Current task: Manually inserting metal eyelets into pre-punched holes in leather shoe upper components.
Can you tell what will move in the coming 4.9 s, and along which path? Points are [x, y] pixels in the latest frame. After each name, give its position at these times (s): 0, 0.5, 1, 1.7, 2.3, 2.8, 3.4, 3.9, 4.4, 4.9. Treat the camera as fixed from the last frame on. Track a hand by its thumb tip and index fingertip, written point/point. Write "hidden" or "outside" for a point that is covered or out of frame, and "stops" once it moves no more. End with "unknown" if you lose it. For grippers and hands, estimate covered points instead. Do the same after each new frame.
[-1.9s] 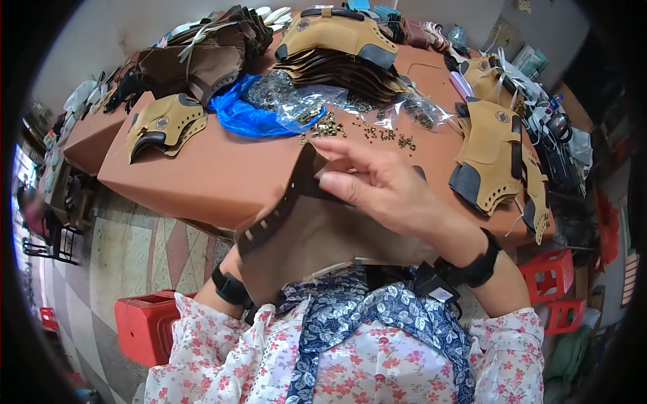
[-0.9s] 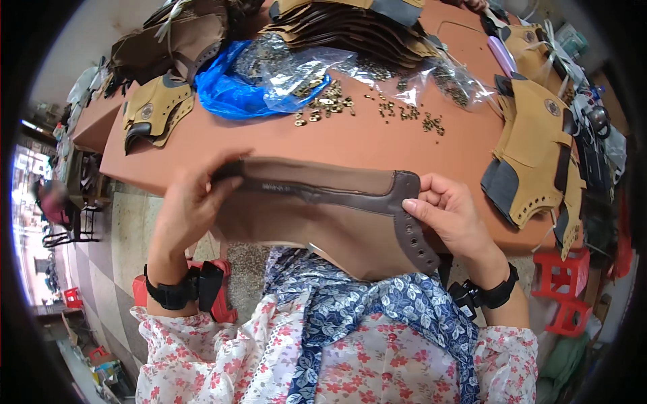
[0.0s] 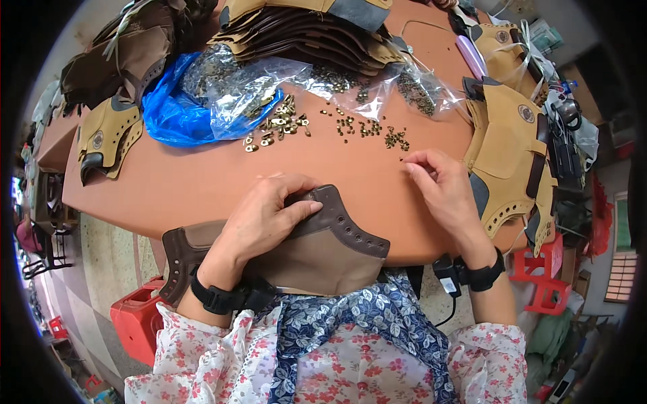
tan leather shoe upper with brown lining: [288, 252] [287, 254] [280, 251] [282, 252] [283, 251] [278, 258] [263, 253] [297, 248] [295, 248] [291, 254]
small brass eyelet: hidden [388, 145] [366, 177] [333, 195] [332, 201] [315, 219] [292, 202] [329, 188] [330, 188] [336, 194]
small brass eyelet: hidden hidden hidden hidden hidden hidden hidden [402, 187] [401, 185] [346, 208]
left hand: [314, 206]/[317, 188] [315, 204]/[319, 188] [319, 203]/[323, 189] [320, 204]/[323, 189] [321, 204]/[324, 193] [303, 223]/[311, 215] [281, 208]/[290, 197] [318, 195]/[335, 172] [318, 194]/[333, 173] [327, 199]/[338, 186]
right hand: [411, 166]/[410, 163] [393, 146]/[397, 146] [372, 180]/[375, 177] [342, 195]/[349, 192] [337, 200]/[344, 200] [363, 187]/[364, 188] [358, 189]/[364, 186] [410, 182]/[413, 181] [404, 187]/[410, 187] [354, 209]/[354, 207]

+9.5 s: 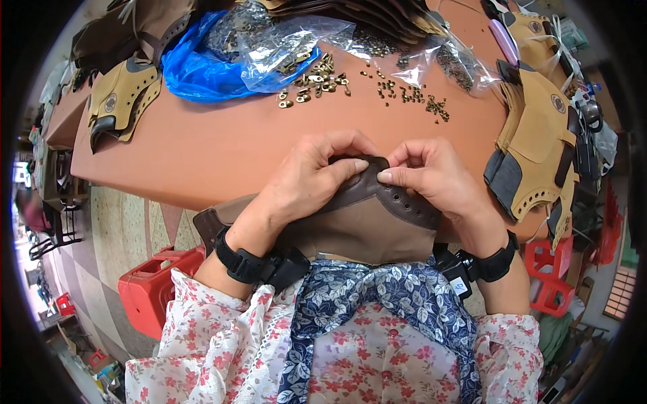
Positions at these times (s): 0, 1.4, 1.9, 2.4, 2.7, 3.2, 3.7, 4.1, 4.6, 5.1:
tan leather shoe upper with brown lining: [329, 222] [320, 223] [357, 213] [367, 208] [392, 218] [404, 217] [391, 219] [387, 220] [383, 220] [379, 216]
small brass eyelet: hidden hidden hidden hidden hidden hidden [439, 119] [418, 125] [381, 139] [381, 138]
left hand: [363, 165]/[373, 159] [234, 205]/[208, 148] [316, 145]/[328, 128] [312, 144]/[321, 135] [357, 153]/[368, 149] [358, 158]/[372, 144] [359, 158]/[371, 143] [360, 156]/[371, 143] [364, 156]/[372, 145] [365, 157]/[375, 148]
right hand: [381, 177]/[386, 174] [413, 183]/[424, 187] [481, 208]/[484, 212] [467, 198]/[468, 190] [503, 211]/[501, 201] [464, 124]/[461, 120] [444, 121]/[447, 122] [428, 127]/[426, 123] [393, 142]/[393, 136] [387, 143]/[389, 136]

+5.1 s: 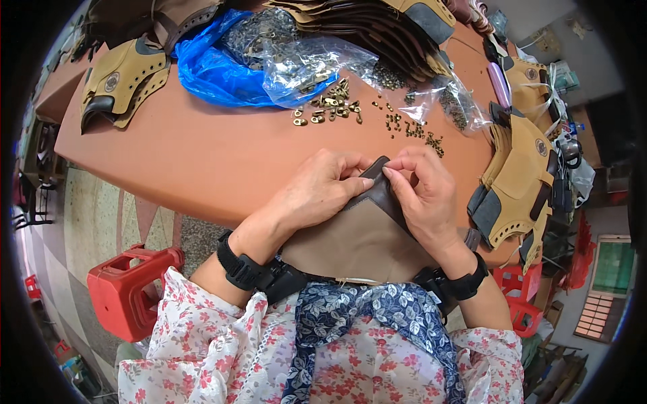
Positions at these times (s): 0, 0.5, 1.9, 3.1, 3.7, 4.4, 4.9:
tan leather shoe upper with brown lining: [374, 237] [373, 237] [376, 240] [378, 242] [386, 243] stops
small brass eyelet: [384, 167] [389, 167] [379, 178] hidden hidden hidden hidden
left hand: [367, 182]/[376, 174] [368, 185]/[377, 177] [363, 184]/[369, 175] [363, 184]/[369, 174] [354, 187]/[360, 178] stops
right hand: [390, 171]/[392, 166] [392, 172]/[393, 167] [385, 179]/[389, 176] [382, 175]/[384, 175] [447, 157]/[447, 152] [446, 164]/[444, 158] [441, 163]/[442, 155]

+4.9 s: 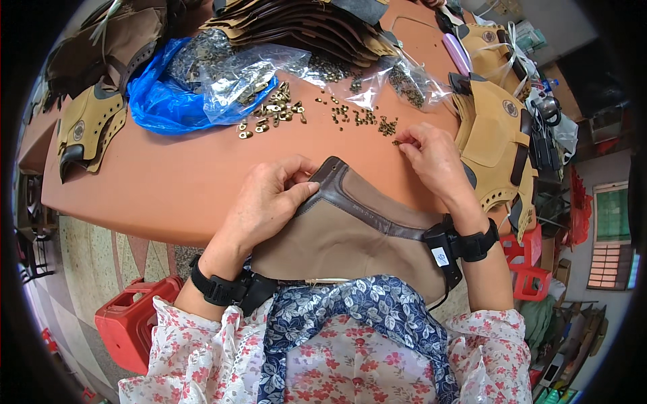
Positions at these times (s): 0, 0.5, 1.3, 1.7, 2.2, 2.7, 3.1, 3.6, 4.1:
tan leather shoe upper with brown lining: [356, 237] [355, 238] [346, 241] [338, 237] stops
small brass eyelet: [396, 143] [397, 145] [380, 158] [330, 183] [327, 183] [329, 179] [329, 182] [328, 180] hidden
right hand: [403, 145]/[403, 137] [405, 146]/[404, 139] [391, 159]/[392, 158] [340, 184]/[342, 180] [338, 182]/[341, 179] [341, 181]/[341, 174] [341, 184]/[344, 180] [339, 180]/[344, 178] [336, 175]/[347, 152]

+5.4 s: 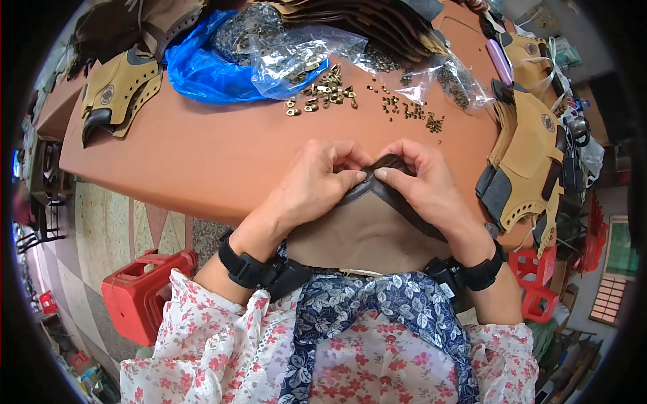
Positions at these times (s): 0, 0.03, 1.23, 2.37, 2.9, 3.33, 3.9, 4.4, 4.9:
tan leather shoe upper with brown lining: [374, 228] [374, 228] [406, 236] [451, 254] [433, 207] [430, 201] [548, 148] [567, 150] [567, 150]
left hand: [359, 177]/[365, 167] [359, 177]/[366, 166] [366, 162]/[370, 159] [428, 332]/[460, 329] [405, 281]/[429, 261] [398, 262]/[411, 239] [304, 150]/[309, 139] [315, 156]/[316, 147] [330, 160]/[331, 150]
right hand: [377, 173]/[375, 163] [380, 172]/[377, 161] [480, 226]/[475, 226] [493, 229]/[475, 233] [467, 230]/[464, 221] [435, 231]/[431, 220] [561, 165]/[560, 153] [545, 87]/[554, 74] outside/[444, 5]

